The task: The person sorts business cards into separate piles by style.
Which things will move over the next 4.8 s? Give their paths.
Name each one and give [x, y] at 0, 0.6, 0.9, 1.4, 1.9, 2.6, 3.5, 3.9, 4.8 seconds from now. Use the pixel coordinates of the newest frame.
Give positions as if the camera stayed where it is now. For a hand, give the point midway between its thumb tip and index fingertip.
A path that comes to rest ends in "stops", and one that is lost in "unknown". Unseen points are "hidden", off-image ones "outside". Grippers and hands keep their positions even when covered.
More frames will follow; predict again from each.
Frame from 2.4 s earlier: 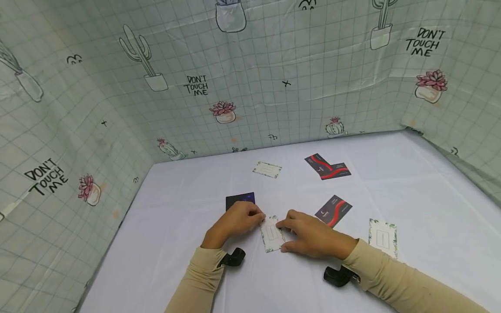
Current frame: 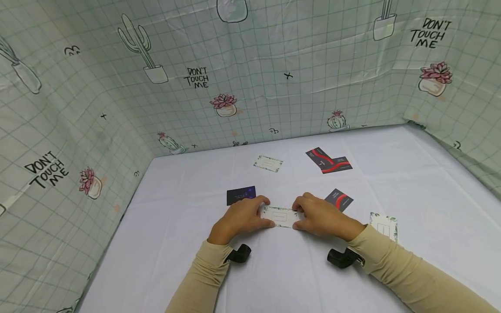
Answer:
white floral-border card: [279, 217] [279, 216] [279, 215] [279, 209] [279, 196] [277, 184] [273, 188] stops
left hand: [274, 213] [272, 214] [272, 213] [273, 209] [273, 197] [269, 185] [263, 188] [263, 190] [266, 187]
right hand: [296, 217] [295, 215] [294, 212] [293, 207] [294, 192] [291, 178] [286, 182] [285, 184] [284, 185]

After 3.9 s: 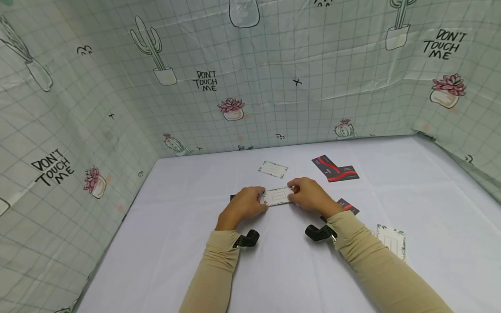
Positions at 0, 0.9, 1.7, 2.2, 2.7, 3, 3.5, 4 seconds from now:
left hand: [268, 196] [271, 193] [274, 189] [269, 180] [265, 174] [265, 171] [267, 166] [264, 164]
right hand: [290, 190] [290, 192] [286, 185] [287, 175] [286, 168] [283, 169] stops

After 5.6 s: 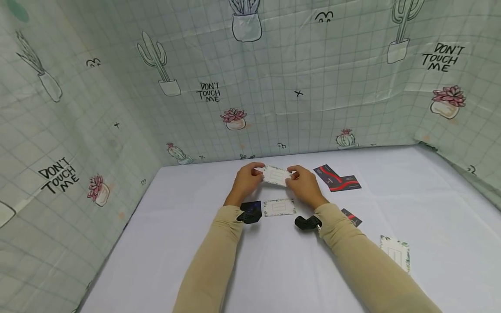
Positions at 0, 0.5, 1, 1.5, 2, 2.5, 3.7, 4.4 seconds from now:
white floral-border card: [276, 176] [279, 177] [278, 183] [280, 190] [280, 194] [279, 199] [279, 205] [278, 207]
left hand: [266, 170] [267, 173] [267, 182] [268, 186] [269, 192] [267, 197] [267, 205] [267, 206]
right hand: [289, 173] [292, 172] [292, 175] [295, 181] [295, 186] [295, 192] [291, 202] [290, 203]

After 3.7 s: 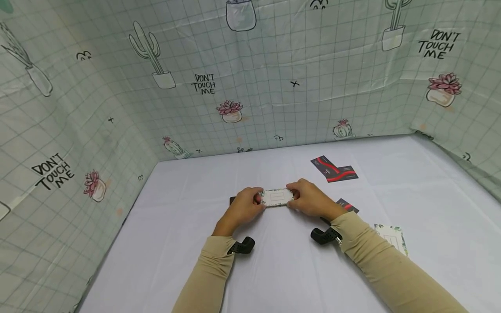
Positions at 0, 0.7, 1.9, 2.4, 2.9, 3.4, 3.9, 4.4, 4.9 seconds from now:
white floral-border card: [391, 238] [391, 238] [391, 238] [391, 238] [391, 238] [391, 249] [392, 247] [389, 242] [386, 238]
left hand: [265, 197] [265, 199] [306, 221] [336, 238] [359, 250] [378, 255] [377, 254] [376, 251] [375, 246]
right hand: [289, 194] [288, 196] [309, 190] [346, 199] [371, 212] [377, 222] [382, 222] [379, 218] [378, 215]

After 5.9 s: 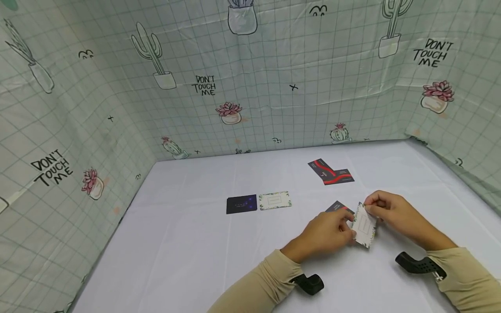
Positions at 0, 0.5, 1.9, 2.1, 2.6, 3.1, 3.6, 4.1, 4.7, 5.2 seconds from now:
white floral-border card: [364, 225] [345, 222] [298, 193] [292, 189] [282, 185] [278, 189] [276, 195] [274, 198] stops
left hand: [354, 226] [335, 220] [290, 194] [287, 192] [276, 186] [269, 189] [268, 194] [267, 199] stops
right hand: [364, 206] [352, 206] [312, 182] [307, 179] [299, 177] [294, 184] [293, 191] [292, 196] stops

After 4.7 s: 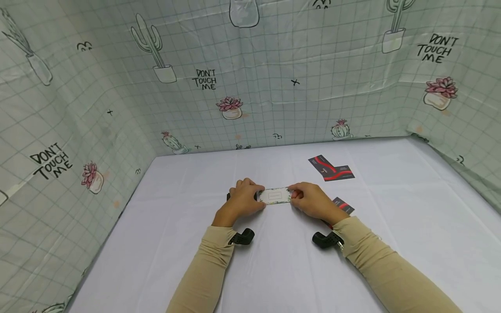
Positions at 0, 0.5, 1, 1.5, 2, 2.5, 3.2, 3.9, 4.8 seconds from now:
gray card with red stripe: [343, 206] [343, 206] [343, 206] [343, 206] [343, 206] [343, 216] [336, 215] [339, 214] [341, 214]
left hand: [267, 195] [269, 195] [285, 197] [312, 212] [321, 216] [326, 219] stops
right hand: [292, 194] [293, 192] [314, 188] [339, 194] [348, 202] [345, 202] stops

